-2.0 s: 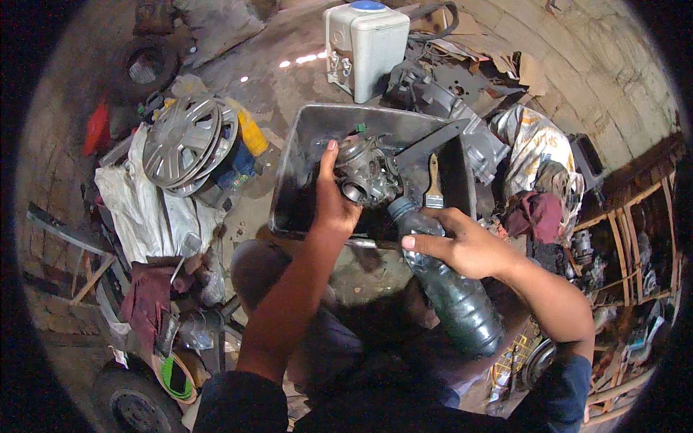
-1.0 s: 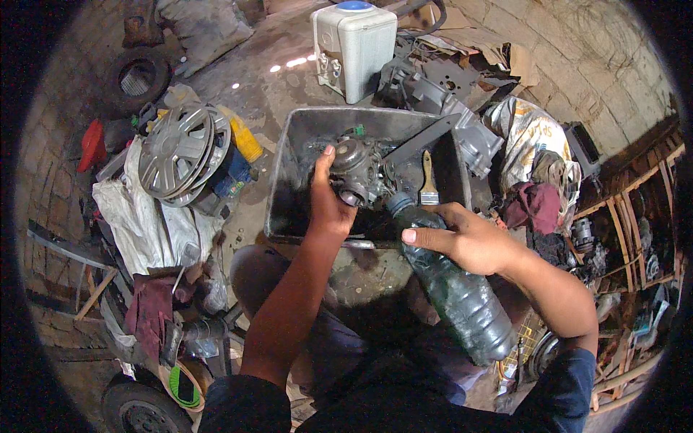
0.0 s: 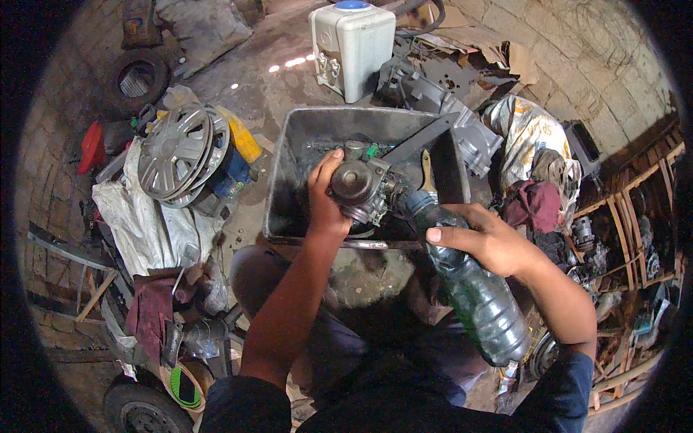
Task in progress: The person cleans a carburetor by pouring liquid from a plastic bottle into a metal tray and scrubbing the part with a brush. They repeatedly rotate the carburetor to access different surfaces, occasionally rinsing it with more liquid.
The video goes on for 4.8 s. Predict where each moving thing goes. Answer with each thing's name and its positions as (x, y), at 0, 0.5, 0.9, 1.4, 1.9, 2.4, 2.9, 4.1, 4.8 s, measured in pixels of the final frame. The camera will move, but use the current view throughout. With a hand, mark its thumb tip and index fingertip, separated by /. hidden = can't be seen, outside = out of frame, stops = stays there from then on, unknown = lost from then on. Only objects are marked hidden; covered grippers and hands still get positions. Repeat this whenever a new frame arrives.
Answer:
metal carburetor: (362, 186) (360, 188) (355, 187) (358, 188) (353, 191) (355, 181) (356, 169) (358, 177) (360, 178)
clear plastic bottle with blue cap: (471, 281) (477, 294) (481, 299) (481, 298) (483, 300) (480, 164) (433, 147) (410, 150) (411, 148)
left hand: (336, 157)/(347, 151) (334, 153)/(348, 153) (329, 152)/(346, 153) (325, 153)/(344, 151) (323, 156)/(340, 152) (314, 149)/(339, 146) (312, 143)/(345, 146) (340, 170)/(331, 139) (331, 146)/(353, 147)
right hand: (428, 233)/(445, 216) (429, 244)/(440, 227) (433, 252)/(432, 232) (433, 254)/(437, 234) (432, 258)/(431, 248) (485, 120)/(517, 111) (422, 136)/(446, 118) (409, 157)/(425, 132) (409, 222)/(408, 209)

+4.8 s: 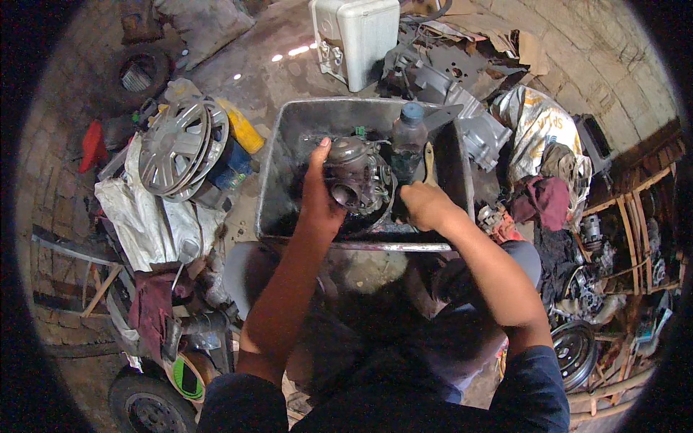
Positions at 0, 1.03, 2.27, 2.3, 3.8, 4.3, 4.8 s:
metal carburetor: (355, 174) (361, 170) (362, 187) (361, 185) (358, 185) stops
small thin metal scraper tool: hidden (434, 171) (418, 196) (418, 194) (399, 197) (405, 187) (410, 187)
left hand: (323, 140)/(349, 141) (315, 136)/(354, 137) (331, 156)/(350, 151) (331, 156)/(351, 150) (323, 159)/(343, 152) (337, 163)/(332, 148) (315, 159)/(330, 149)
right hand: (410, 218)/(410, 204) (435, 182)/(439, 166) (436, 203)/(428, 192) (440, 198)/(431, 187) (406, 205)/(410, 201) (414, 196)/(416, 185) (421, 197)/(422, 184)

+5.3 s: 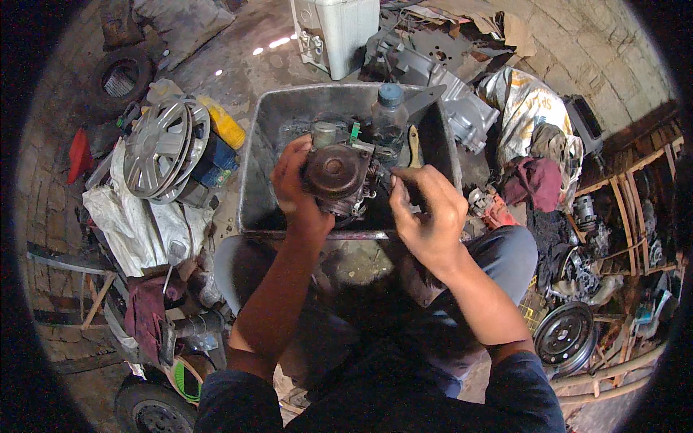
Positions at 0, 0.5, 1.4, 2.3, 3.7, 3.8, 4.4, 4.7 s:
small thin metal scraper tool: (388, 174) (386, 178) (383, 184) (413, 173) (389, 166) (387, 171) (393, 162) (397, 156)
left hand: (320, 173)/(307, 144) (324, 175)/(302, 144) (316, 170)/(310, 147) (302, 144)/(322, 133) (307, 128)/(341, 130) (313, 130)/(339, 133) (324, 136)/(342, 142) (323, 129)/(346, 137)
right hand: (397, 184)/(400, 174) (394, 191)/(398, 183) (388, 195)/(396, 191) (408, 175)/(410, 166) (395, 175)/(399, 170) (393, 179)/(397, 173) (398, 169)/(403, 168) (404, 160)/(408, 161)

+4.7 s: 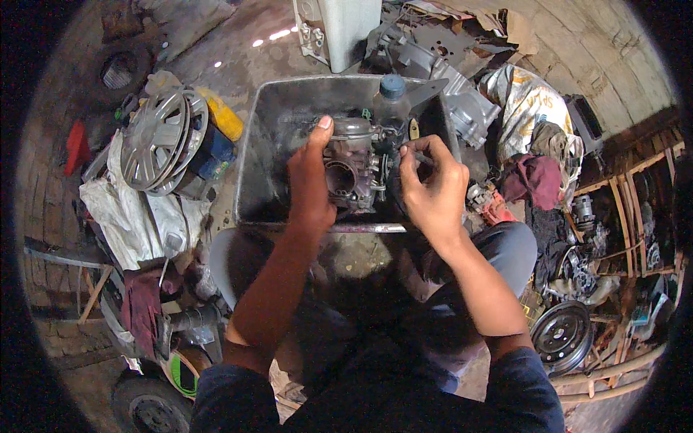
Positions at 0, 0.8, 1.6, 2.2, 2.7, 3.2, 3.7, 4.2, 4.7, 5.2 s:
small thin metal scraper tool: (400, 148) (393, 165) (403, 156) (395, 165) (392, 174) (391, 170) (398, 166) (392, 157) stops
left hand: (326, 118)/(349, 128) (321, 119)/(345, 123) (291, 122)/(343, 115) (310, 129)/(329, 120) (346, 169)/(325, 121) (329, 142)/(324, 119) (314, 131)/(335, 123) (315, 139)/(365, 134) (318, 147)/(361, 140) (295, 145)/(342, 126)
right hand: (407, 152)/(411, 154) (396, 169)/(402, 169) (409, 166)/(408, 155) (417, 188)/(406, 167) (413, 194)/(404, 172) (408, 196)/(402, 169) (411, 175)/(409, 163) (404, 166)/(406, 153) (400, 165)/(401, 156) (401, 167)/(404, 159)

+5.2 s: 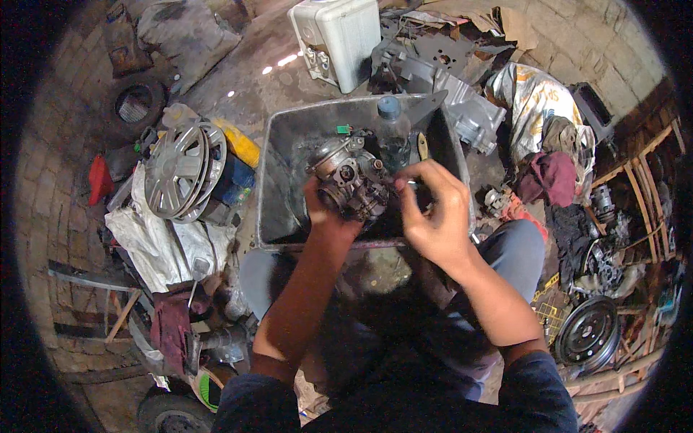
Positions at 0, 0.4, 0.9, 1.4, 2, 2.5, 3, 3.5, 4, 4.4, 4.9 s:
metal carburetor: (351, 179) (348, 181) (353, 178) (368, 190) (363, 184) (362, 189) (359, 185) (352, 178) (346, 179) stops
small thin metal scraper tool: (394, 180) (397, 178) (392, 180) (399, 184) (419, 184) (401, 195) (398, 188) (405, 201) (392, 194) (387, 193) (415, 189)
left hand: (307, 172)/(349, 150) (315, 165)/(337, 143) (317, 160)/(332, 136) (339, 157)/(350, 138) (323, 171)/(362, 153) (327, 163)/(358, 149) (318, 164)/(353, 150) (307, 167)/(345, 149) (305, 177)/(342, 153) (305, 170)/(337, 146) (322, 172)/(325, 153)
right hand: (405, 184)/(407, 176) (406, 186)/(407, 173) (404, 193)/(402, 180) (410, 187)/(411, 176) (421, 187)/(425, 181) (413, 202)/(421, 195) (411, 193)/(413, 186) (406, 207)/(410, 195) (397, 190)/(398, 194) (402, 190)/(402, 198) (414, 194)/(415, 188)

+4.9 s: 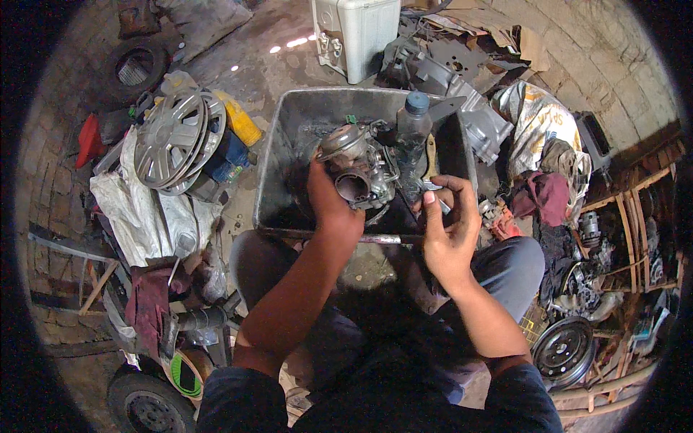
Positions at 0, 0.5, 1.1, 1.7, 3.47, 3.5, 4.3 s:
metal carburetor: (356, 167) (362, 171) (369, 175) (362, 173) (360, 166) (359, 167) (361, 161)
small thin metal scraper tool: (429, 187) (419, 183) (415, 193) (400, 197) (396, 194) (394, 197) (403, 198)
left hand: (335, 157)/(337, 138) (335, 152)/(360, 146) (338, 154)/(369, 150) (337, 160)/(364, 149) (324, 146)/(333, 129) (322, 147)/(332, 131) (321, 136)/(329, 115)
right hand: (428, 193)/(429, 187) (426, 184)/(419, 183) (430, 189)/(426, 193) (413, 198)/(408, 211) (401, 193)/(401, 217) (398, 196)/(397, 220) (412, 197)/(409, 213)

